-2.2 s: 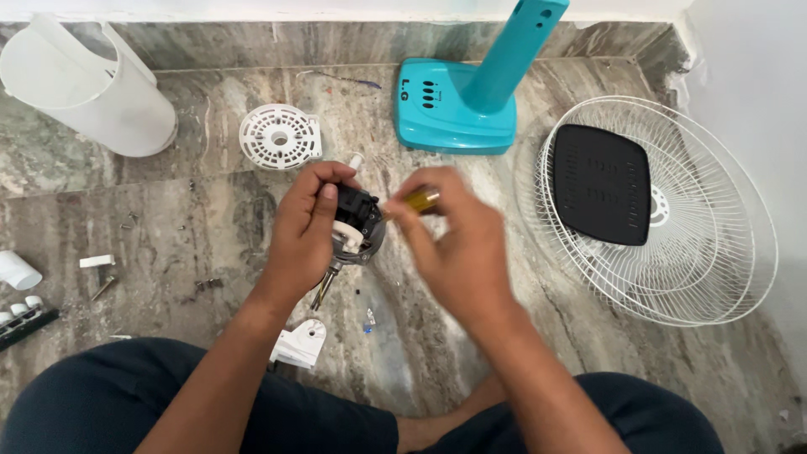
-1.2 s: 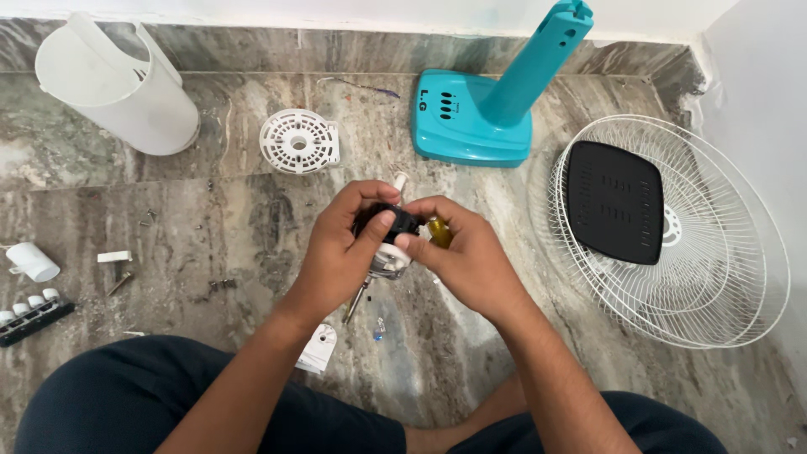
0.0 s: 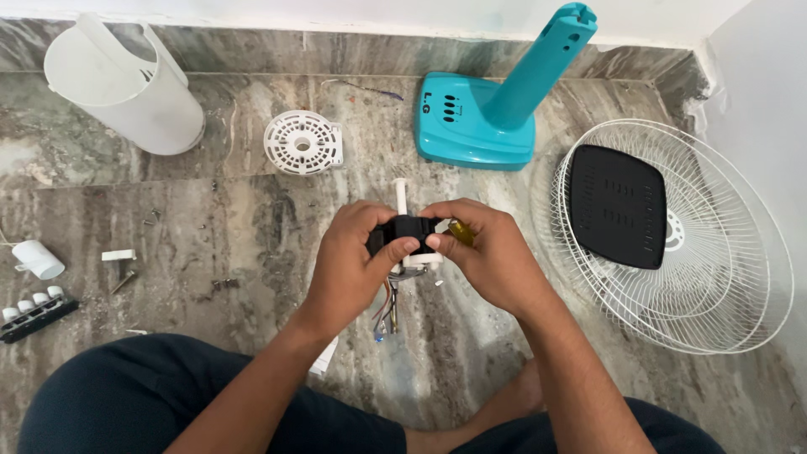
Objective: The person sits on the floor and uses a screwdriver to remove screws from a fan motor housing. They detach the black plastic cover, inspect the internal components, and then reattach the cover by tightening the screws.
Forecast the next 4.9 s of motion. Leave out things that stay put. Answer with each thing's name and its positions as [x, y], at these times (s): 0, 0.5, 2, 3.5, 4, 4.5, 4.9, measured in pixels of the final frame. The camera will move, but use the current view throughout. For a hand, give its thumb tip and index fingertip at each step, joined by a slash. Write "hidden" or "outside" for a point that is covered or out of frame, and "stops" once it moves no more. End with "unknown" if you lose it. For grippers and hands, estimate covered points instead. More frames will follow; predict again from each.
metal fan motor with black gearbox: [403, 247] [399, 239] [377, 242] [377, 242] [361, 244] [377, 249] [360, 265]
yellow-handled screwdriver: [459, 232] [456, 236] [459, 233] [469, 224] [487, 207] [458, 217] [427, 255]
left hand: [417, 244]/[398, 228] [418, 253]/[392, 220] [289, 206]/[290, 191] [416, 228]/[421, 220] [411, 241]/[405, 235] [362, 240]/[370, 232] [332, 283]/[342, 271]
right hand: [430, 243]/[426, 221] [428, 245]/[420, 222] [432, 234]/[433, 230] [434, 225]/[431, 221] [453, 204]/[453, 198] [430, 227]/[422, 219] [415, 282]/[401, 271]

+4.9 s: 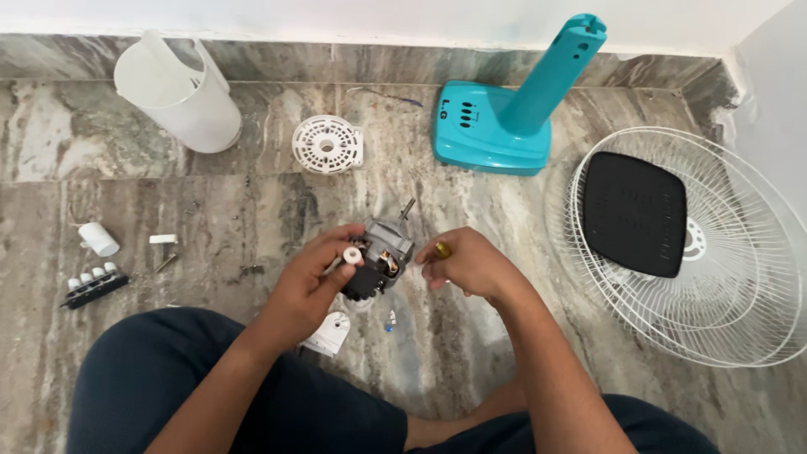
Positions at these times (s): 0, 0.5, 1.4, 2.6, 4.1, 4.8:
yellow-handled screwdriver: [443, 250] [434, 249] [427, 271] [460, 232] [411, 259] [404, 253]
left hand: [353, 268]/[362, 258] [368, 301]/[372, 285] [370, 280]/[377, 265] [371, 279]/[375, 265] stops
right hand: [430, 274]/[418, 264] [423, 269]/[415, 260] [404, 293]/[403, 289] [430, 230]/[432, 237] [385, 273]/[397, 253] [383, 267]/[399, 226]

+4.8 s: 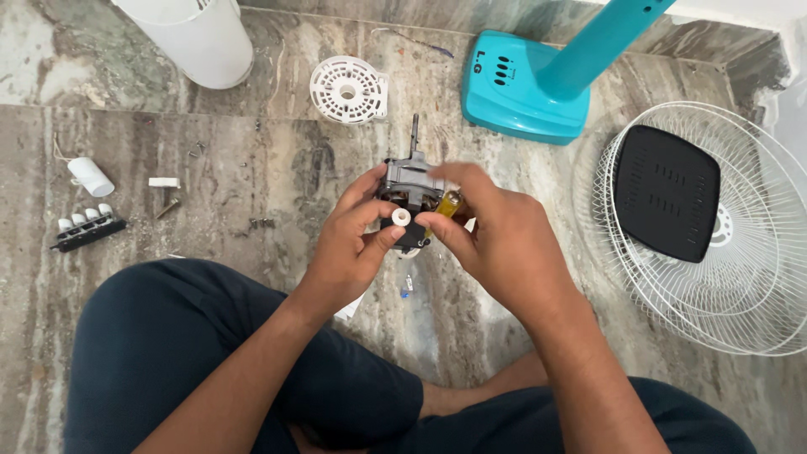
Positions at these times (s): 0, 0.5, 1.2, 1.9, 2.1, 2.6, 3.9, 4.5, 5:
metal fan motor with black gearbox: [411, 195] [408, 194] [407, 192] [393, 182] [399, 183] [417, 189] [434, 218] [445, 226] [445, 226]
yellow-handled screwdriver: [446, 207] [441, 214] [446, 211] [431, 207] [429, 209] [471, 200] [468, 208] [491, 193] [498, 187]
left hand: [401, 228]/[403, 215] [400, 226]/[402, 216] [395, 224]/[399, 214] [376, 209]/[380, 198] [383, 213]/[383, 202] [399, 222]/[406, 208] [419, 263]/[425, 254] [326, 187]/[327, 168] [323, 184]/[323, 168]
right hand: [422, 222]/[442, 176] [421, 230]/[428, 200] [417, 223]/[432, 190] [433, 221]/[427, 196] [420, 221]/[428, 200] [445, 199]/[464, 193] [454, 206]/[449, 224] [470, 193]/[469, 183] [475, 184]/[474, 172]

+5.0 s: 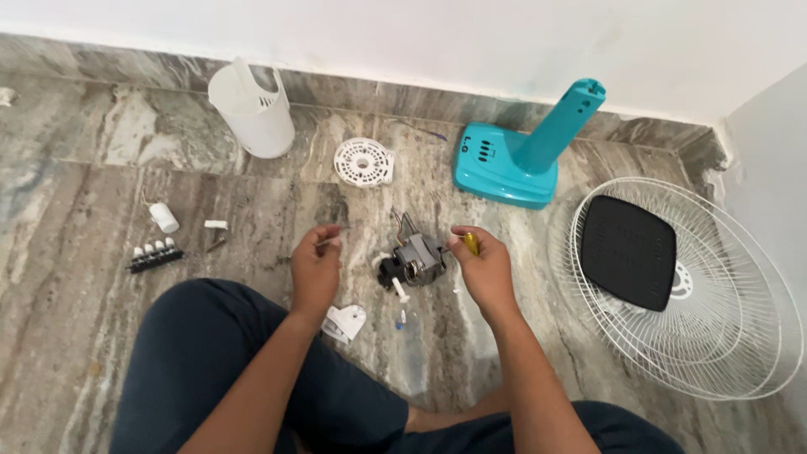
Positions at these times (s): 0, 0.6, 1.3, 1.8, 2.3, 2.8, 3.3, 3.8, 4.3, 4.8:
metal fan motor with black gearbox: [415, 260] [415, 260] [415, 260] [415, 260] [415, 260] [444, 269] [438, 274] [438, 274] [441, 277] [425, 259]
yellow-handled screwdriver: [470, 243] [486, 230] [456, 196] [407, 191] [570, 229] [571, 313] [535, 314] [586, 300] [590, 285] [593, 276]
white cylindrical motor cover: [253, 111] [253, 111] [253, 111] [373, 143] [511, 172] [544, 291] [520, 309] [549, 330] stops
left hand: [338, 239]/[339, 228] [350, 220]/[347, 208] [276, 161]/[267, 152] [371, 187]/[336, 160] [417, 171]/[407, 157] [436, 280]/[435, 252] [417, 262]/[409, 237] [425, 273]/[416, 247] [451, 309]/[437, 245] [437, 286]/[423, 234]
right hand: [452, 240]/[452, 232] [465, 225]/[467, 212] [429, 193]/[430, 181] [390, 200]/[396, 172] [525, 230]/[546, 217] [538, 318]/[558, 306] [513, 331]/[528, 303] [553, 287]/[556, 279] [564, 269]/[562, 269] [567, 265]/[561, 265]

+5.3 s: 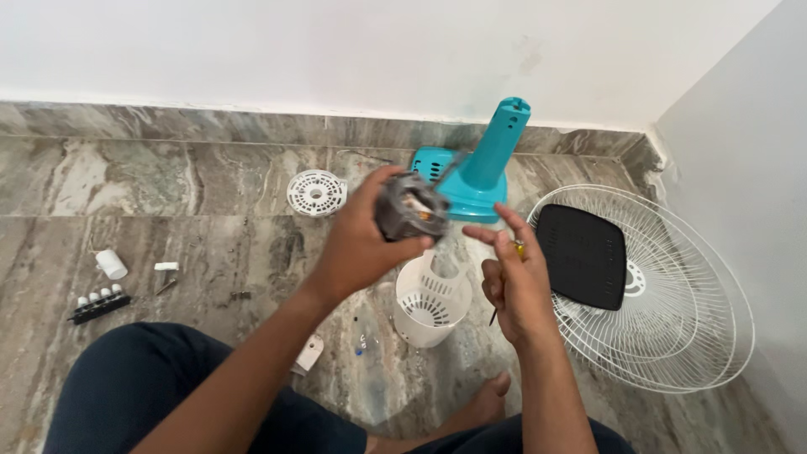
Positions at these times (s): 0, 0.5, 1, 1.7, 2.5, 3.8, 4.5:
metal fan motor with black gearbox: [410, 209] [467, 242] [459, 251] [434, 273] [434, 280] [400, 299] [396, 291]
yellow-handled screwdriver: [518, 251] [534, 263] [515, 269] [468, 280] [468, 274] [435, 282] [446, 284]
white cylindrical motor cover: [430, 300] [430, 300] [430, 300] [414, 290] [409, 299] [388, 303] [385, 304]
left hand: [432, 248]/[405, 172] [471, 288]/[473, 206] [430, 287]/[404, 201] [442, 329]/[397, 263] [418, 344]/[385, 288] [425, 341]/[388, 263] [407, 291]/[389, 248]
right hand: [502, 233]/[498, 209] [502, 241]/[502, 225] [479, 240]/[482, 250] [438, 259]/[452, 266] [442, 260]/[458, 280] [413, 284]/[425, 280] [418, 292]/[427, 293]

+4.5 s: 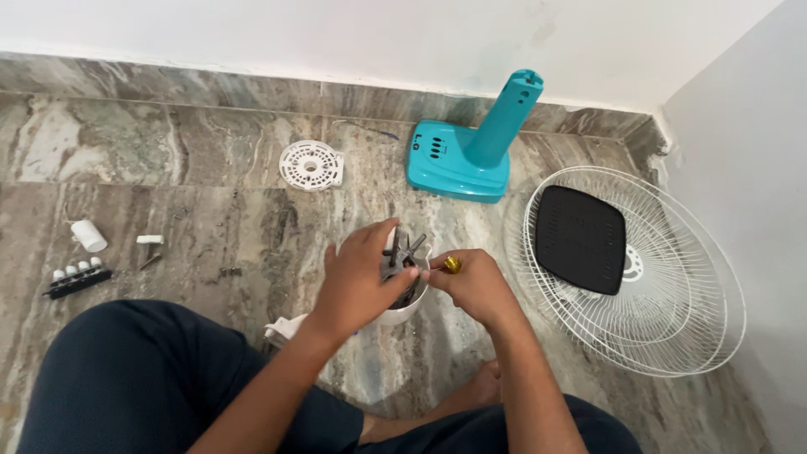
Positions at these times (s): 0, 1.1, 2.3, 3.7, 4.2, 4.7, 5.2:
metal fan motor with black gearbox: [400, 271] [375, 294] [377, 250] stops
yellow-handled screwdriver: [451, 265] [418, 295] [389, 300] [513, 255] [481, 269] [469, 283] [469, 277]
white cylindrical motor cover: [393, 288] [374, 302] [380, 266] [372, 263] stops
small white plastic bracket: [285, 329] [285, 329] [285, 329] [453, 224] [433, 250] [413, 247] [422, 264]
left hand: [413, 272]/[395, 227] [362, 272]/[365, 273] [387, 232]/[388, 223] [373, 238]/[370, 240] [367, 234]/[369, 237] [371, 237]/[371, 243] [374, 243]/[374, 249]
right hand: [422, 273]/[430, 273] [385, 314]/[405, 318] [365, 318]/[377, 308] [495, 259]/[496, 234] [467, 274]/[459, 264] [454, 242]/[448, 259] [443, 270]/[444, 260]

